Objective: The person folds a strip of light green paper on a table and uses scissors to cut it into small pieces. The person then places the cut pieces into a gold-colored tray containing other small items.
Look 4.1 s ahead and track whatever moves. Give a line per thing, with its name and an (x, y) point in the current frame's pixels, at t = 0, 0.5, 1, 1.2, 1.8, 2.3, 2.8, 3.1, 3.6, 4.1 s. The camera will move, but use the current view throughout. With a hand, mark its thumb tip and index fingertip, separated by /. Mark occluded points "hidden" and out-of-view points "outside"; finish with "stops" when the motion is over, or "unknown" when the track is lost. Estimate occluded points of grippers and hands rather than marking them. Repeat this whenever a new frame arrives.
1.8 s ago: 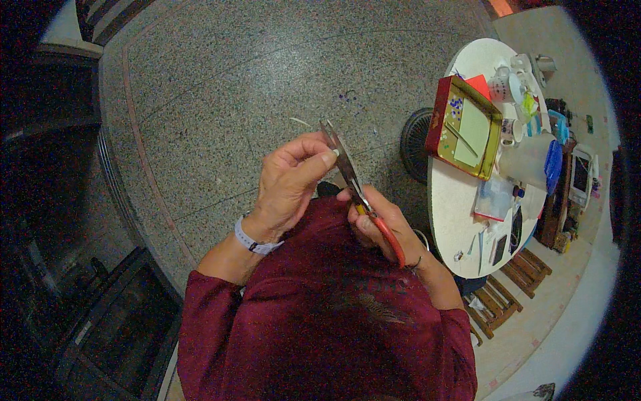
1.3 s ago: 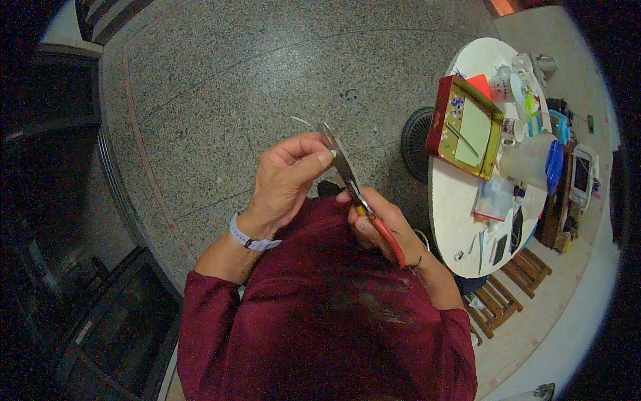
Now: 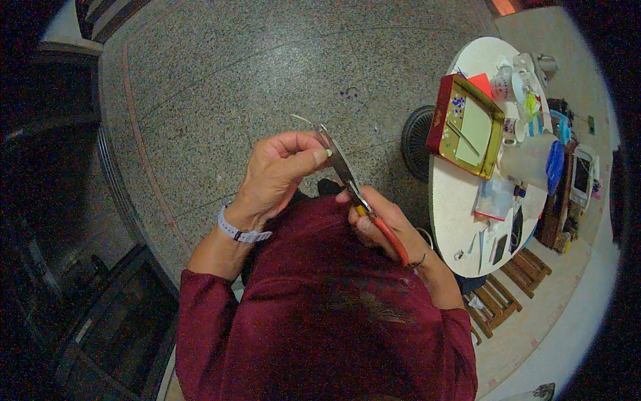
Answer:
red-handled scissors: (360, 196) (356, 195) (356, 194) (356, 196) (385, 180) (435, 209) (435, 214) (433, 213) stops
small light green paper piece: (330, 152) (327, 151) (327, 151) (327, 152) (296, 139) (385, 124) hidden hidden hidden hidden
left hand: (320, 152)/(322, 155) (318, 150)/(318, 156) (320, 149)/(317, 154) (319, 151)/(316, 156) (289, 137)/(292, 138) (385, 122)/(381, 119) (441, 114)/(439, 116) (435, 108)/(433, 111) (452, 124)/(455, 119) (442, 124)/(441, 119)
right hand: (352, 224)/(343, 200) (352, 222)/(343, 199) (351, 222)/(342, 199) (351, 222)/(342, 202) (385, 202)/(389, 176) (432, 220)/(435, 208) (432, 223)/(435, 215) (430, 223)/(432, 214) stops

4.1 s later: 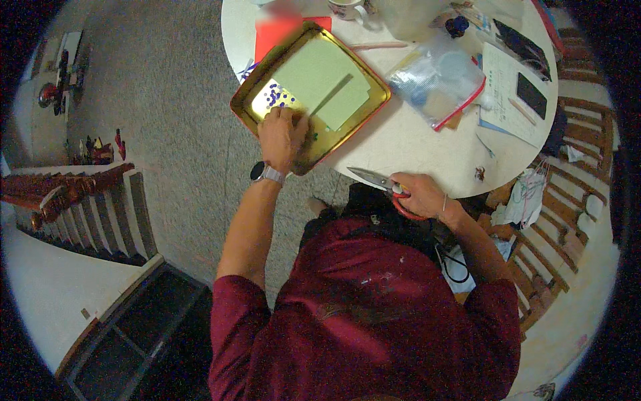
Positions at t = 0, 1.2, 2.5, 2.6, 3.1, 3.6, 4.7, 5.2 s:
red-handled scissors: (389, 185) (366, 134) (381, 168) (377, 193) (365, 197) (360, 191) (366, 182) (370, 174)
light green paper strip: (330, 96) (358, 133) (309, 124) (307, 122) (325, 118) (320, 129) (337, 106) (346, 103)
left hand: (298, 121)/(294, 117) (330, 190)/(327, 180) (296, 179)/(305, 175) (292, 175)/(303, 168) (300, 173)/(306, 171) (287, 172)/(299, 167) (306, 153)/(313, 154) (316, 142)/(323, 144)
right hand: (396, 194)/(393, 182) (335, 164)/(342, 134) (376, 182)/(370, 176) (378, 210)/(370, 200) (364, 219)/(360, 202) (363, 209)/(356, 199) (366, 205)/(363, 190) (372, 190)/(366, 180)

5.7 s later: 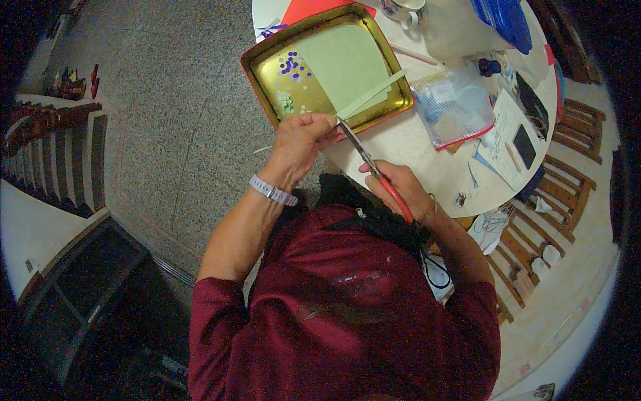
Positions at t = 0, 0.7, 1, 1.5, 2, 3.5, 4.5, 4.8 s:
red-handled scissors: (374, 168) (372, 159) (334, 143) (215, 205) (170, 236) (197, 268) (200, 258) (197, 258)
light green paper strip: (371, 94) (353, 98) stops
small light green paper piece: hidden (316, 132) (301, 173) (215, 227) (171, 250) (165, 253) (161, 248) (163, 241)
left hand: (332, 119)/(337, 121) (310, 127)/(318, 128) (293, 171)/(299, 171) (212, 233)/(217, 224) (169, 258)/(173, 248) (164, 258)/(166, 253) (159, 252)/(162, 247) (162, 248)/(166, 239)
right hand: (369, 184)/(366, 171) (364, 182)/(360, 163) (313, 186)/(316, 144) (215, 234)/(210, 199) (172, 256)/(167, 229) (202, 286)/(194, 263) (204, 277)/(200, 258) (202, 276)/(197, 258)

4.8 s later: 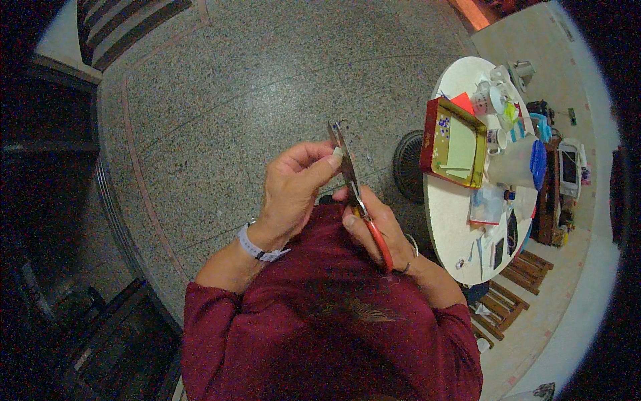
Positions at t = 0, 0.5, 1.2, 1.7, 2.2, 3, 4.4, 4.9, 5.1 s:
small light green paper piece: (338, 151) (340, 152) (336, 149) (334, 151) (332, 151) (330, 150) (326, 148) (327, 144) (329, 144)
left hand: (329, 156)/(336, 153) (329, 155)/(337, 152) (326, 152)/(331, 150) (322, 150)/(329, 148) (325, 157)/(330, 154) (322, 152)/(326, 152) (314, 146)/(320, 147) (320, 145)/(327, 145) (322, 146)/(328, 148)

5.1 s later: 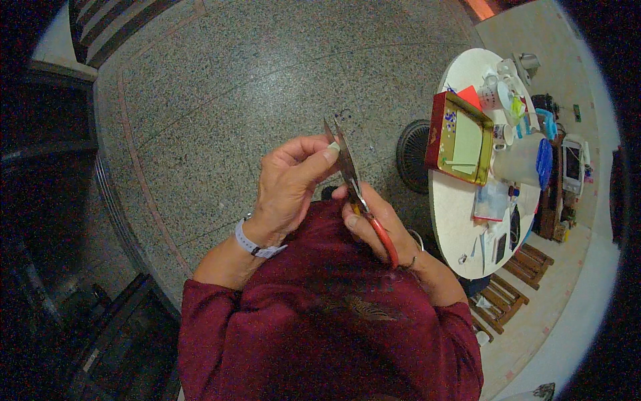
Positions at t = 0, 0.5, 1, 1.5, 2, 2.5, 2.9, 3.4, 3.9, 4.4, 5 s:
red-handled scissors: (357, 192) (358, 194) (358, 197) (357, 197) (356, 195) (357, 195) (355, 195) (356, 197) (358, 201) (359, 204) (362, 205)
small light green paper piece: (335, 146) (338, 152) (338, 155) (335, 154) (337, 154) (336, 151) (333, 152) (335, 154) (340, 159) (338, 162) (344, 164)
left hand: (327, 149)/(333, 151) (329, 155)/(337, 153) (329, 158)/(336, 157) (321, 152)/(330, 151) (327, 156)/(333, 156) (326, 155)/(334, 150) (320, 150)/(329, 146) (326, 158)/(331, 156) (328, 162)/(335, 159) (324, 160)/(333, 157) (334, 165)/(341, 164)

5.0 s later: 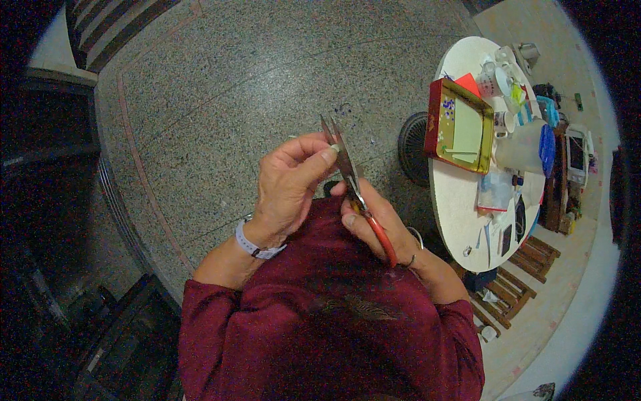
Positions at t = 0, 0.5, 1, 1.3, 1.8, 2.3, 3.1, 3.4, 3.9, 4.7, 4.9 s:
small light green paper piece: (335, 148) (336, 149) (334, 151) (335, 151) (337, 156) (336, 158) (340, 162) (338, 161) (335, 157) (333, 156) (330, 154)
left hand: (324, 150)/(332, 149) (325, 152)/(331, 152) (320, 149)/(327, 147) (324, 153)/(330, 153) (326, 157)/(333, 157) (323, 157)/(330, 152) (329, 163)/(335, 160) (327, 163)/(331, 159) (324, 160)/(330, 155) (322, 158)/(327, 152) (319, 155)/(325, 148)

